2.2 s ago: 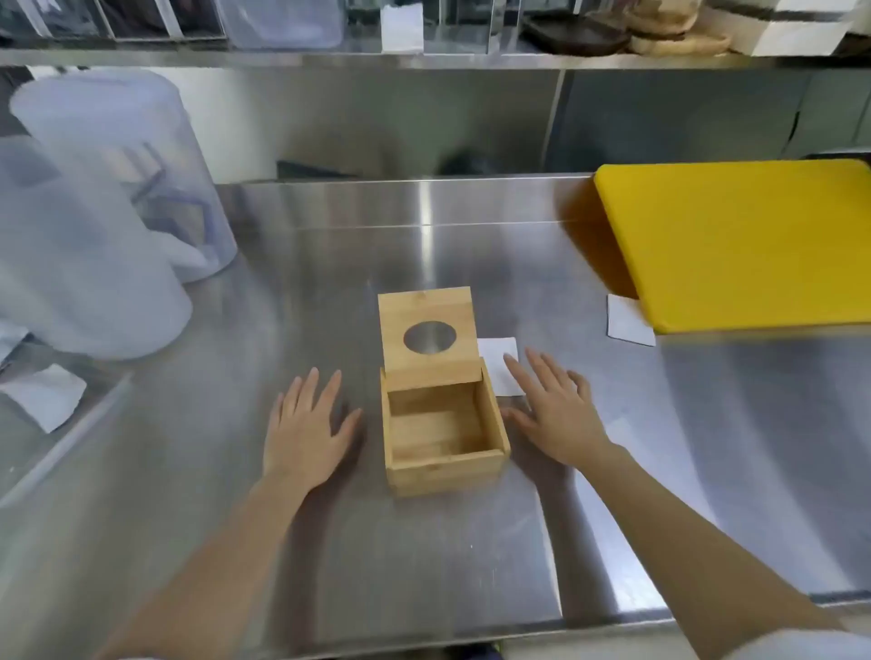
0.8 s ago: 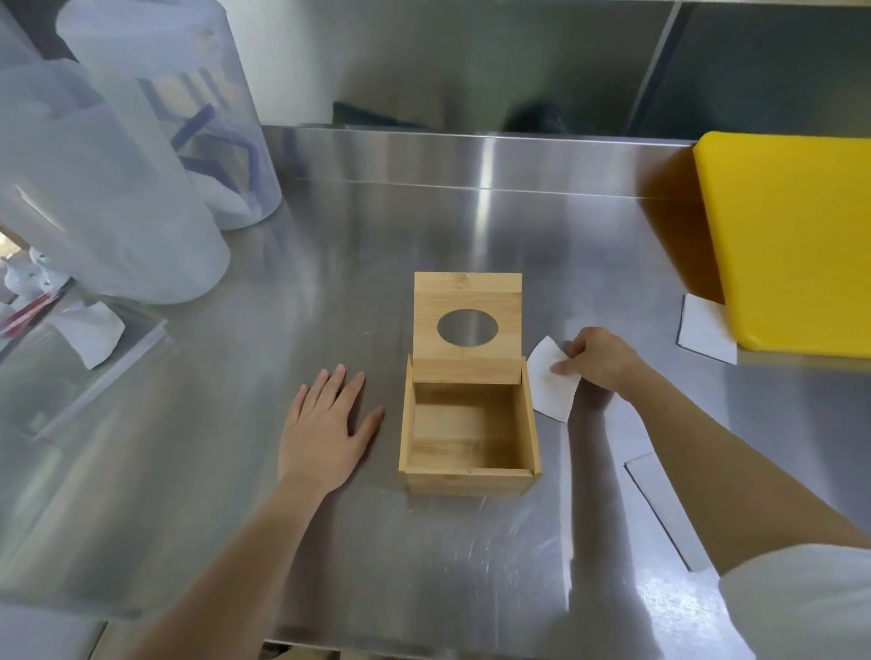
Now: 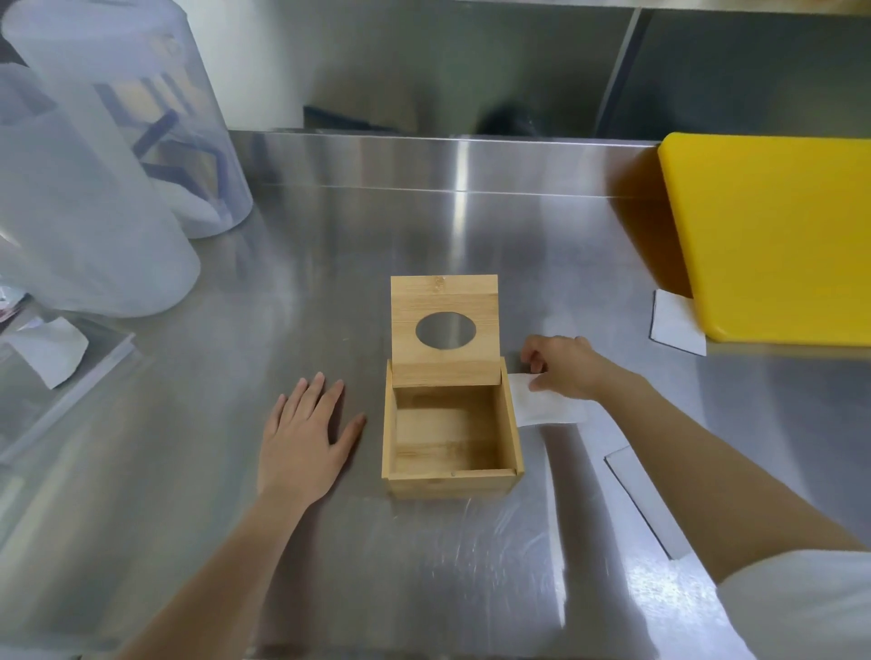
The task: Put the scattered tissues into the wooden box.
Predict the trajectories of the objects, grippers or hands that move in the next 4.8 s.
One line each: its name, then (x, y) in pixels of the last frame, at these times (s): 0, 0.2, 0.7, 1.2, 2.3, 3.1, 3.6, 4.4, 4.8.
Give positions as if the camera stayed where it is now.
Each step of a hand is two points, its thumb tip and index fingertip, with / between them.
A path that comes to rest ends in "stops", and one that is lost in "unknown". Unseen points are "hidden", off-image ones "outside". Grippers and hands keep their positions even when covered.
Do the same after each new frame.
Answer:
white folded tissue: (543, 400) (545, 406) (554, 406) (568, 397) (425, 435) (439, 445) (446, 441) stops
white folded tissue: (651, 501) (651, 501) (651, 501) (651, 501) (651, 501) (651, 501) (656, 498) (662, 496) (655, 482)
right hand: (530, 381)/(526, 363) (532, 382)/(535, 381) (548, 388)/(546, 361) (573, 379)/(573, 378) (444, 426)/(432, 424) (438, 424)/(440, 413) (540, 401)/(531, 398) (654, 484)/(675, 489) (672, 471)/(667, 468)

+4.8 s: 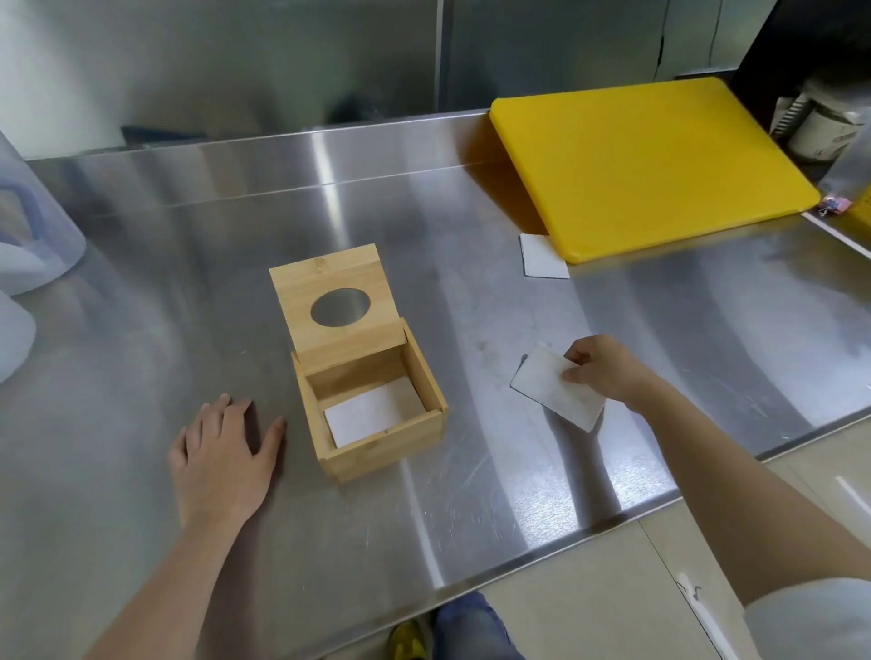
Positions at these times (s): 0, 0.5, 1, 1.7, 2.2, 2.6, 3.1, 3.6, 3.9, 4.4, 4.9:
white folded tissue: (558, 388) (444, 359) (372, 414) stops
white folded tissue: (543, 256) (543, 256) (543, 256) (543, 256) (543, 256) (538, 248) (504, 275) (501, 276) (506, 275) (444, 253) (377, 430)
right hand: (568, 375)/(563, 373) (450, 345)/(448, 347) (364, 395)/(364, 402) (386, 331)/(380, 331) (530, 268)/(528, 270) (519, 277)/(532, 271) (520, 266)/(519, 272) (504, 280)/(513, 272) (508, 268)/(525, 267) (468, 242)/(467, 250) (367, 394)/(370, 404)

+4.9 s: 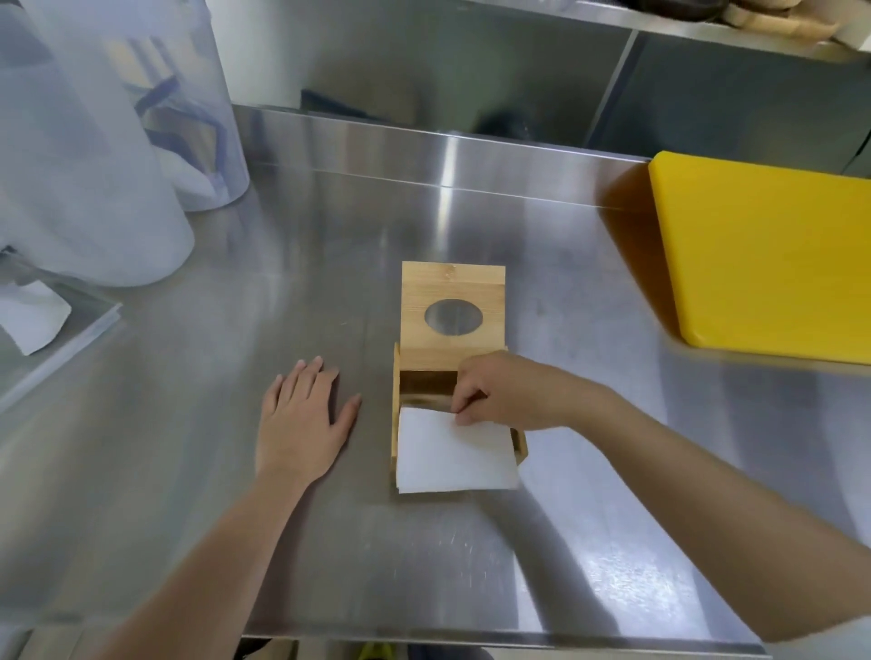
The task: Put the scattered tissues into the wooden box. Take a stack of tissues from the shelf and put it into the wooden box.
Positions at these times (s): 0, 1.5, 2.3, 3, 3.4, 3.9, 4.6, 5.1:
white folded tissue: (456, 450) (447, 422) stops
stack of white tissues: hidden outside outside outside outside outside (494, 28) (499, 179)
left hand: (354, 394)/(334, 367) (383, 209)/(364, 201) outside outside outside/(448, 6) outside/(466, 11) (480, 2)/(475, 32) (459, 157)/(463, 172)
right hand: (453, 409)/(450, 418) (504, 199)/(501, 188) outside outside outside outside (531, 23)/(514, 60) (527, 157)/(513, 183)

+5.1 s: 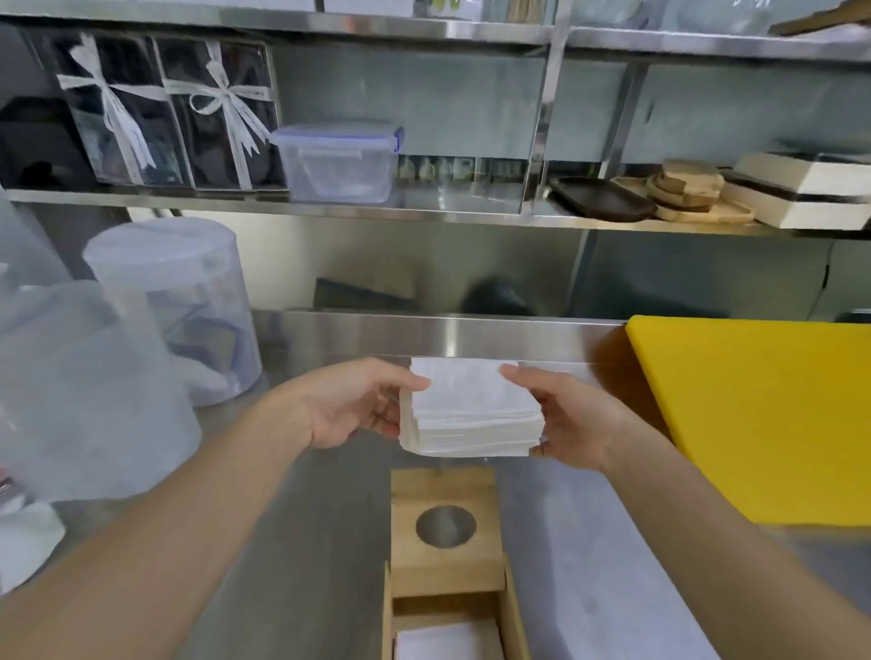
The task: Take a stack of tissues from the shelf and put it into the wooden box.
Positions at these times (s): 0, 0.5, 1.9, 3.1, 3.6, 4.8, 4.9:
stack of white tissues: (471, 406) (453, 543) outside outside outside outside outside
wooden box lid with oval hole: (445, 527) (445, 527) (445, 527) (445, 527) (445, 527) (452, 551) (455, 573)
left hand: (432, 387)/(437, 402) (412, 498)/(418, 517) (407, 614)/(371, 618) (398, 602)/(388, 592) outside/(426, 644) (393, 597)/(409, 569) (390, 601)/(408, 574)
right hand: (497, 375)/(489, 391) (487, 488)/(480, 501) (477, 604)/(489, 620) (499, 594)/(501, 591) (482, 657)/(478, 637) (522, 585)/(490, 565) (525, 593)/(501, 580)

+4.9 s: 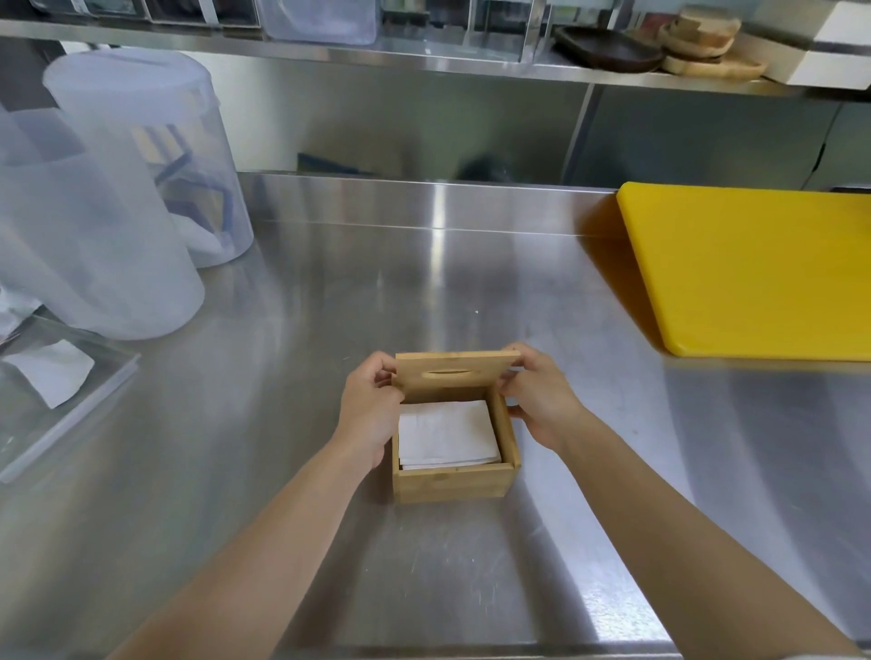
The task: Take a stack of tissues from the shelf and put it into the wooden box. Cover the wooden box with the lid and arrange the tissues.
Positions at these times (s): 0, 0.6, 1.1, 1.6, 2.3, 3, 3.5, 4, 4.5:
stack of white tissues: (448, 434) (448, 434) (448, 434) (448, 434) hidden hidden hidden hidden (417, 410)
wooden box lid with oval hole: (453, 372) (453, 389) (450, 415) stops
left hand: (397, 398)/(412, 378) (410, 387)/(436, 393) (406, 429)/(408, 386) (469, 432)/(428, 356) (463, 438)/(438, 362) (469, 436)/(441, 361) (470, 437)/(441, 361) (472, 435)/(441, 364) (470, 441)/(452, 386)
right hand: (511, 389)/(492, 375) (491, 383)/(472, 389) (490, 428)/(461, 383) (487, 422)/(463, 380) (450, 413)/(428, 409) (435, 407)/(436, 397) (449, 404)/(446, 392) (457, 417)/(455, 428) (459, 412)/(455, 414)

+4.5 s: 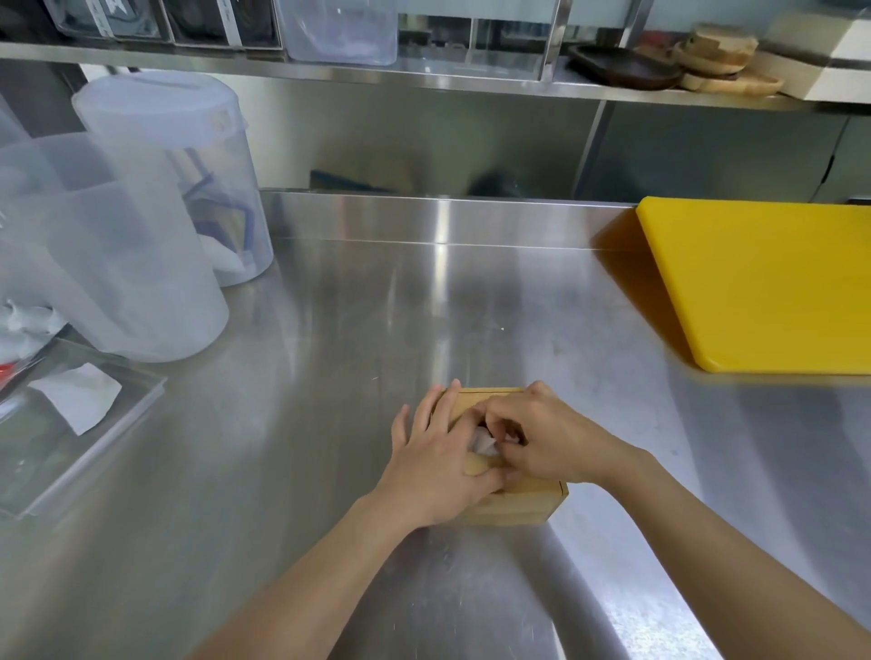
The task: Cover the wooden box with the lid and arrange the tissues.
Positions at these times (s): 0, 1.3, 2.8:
stack of white tissues: (485, 442) (499, 428) (498, 423)
left hand: (517, 467)/(492, 408) (487, 425)/(489, 407) (468, 424)/(454, 420)
right hand: (503, 437)/(502, 439) (518, 423)/(516, 425) (519, 418)/(522, 414)

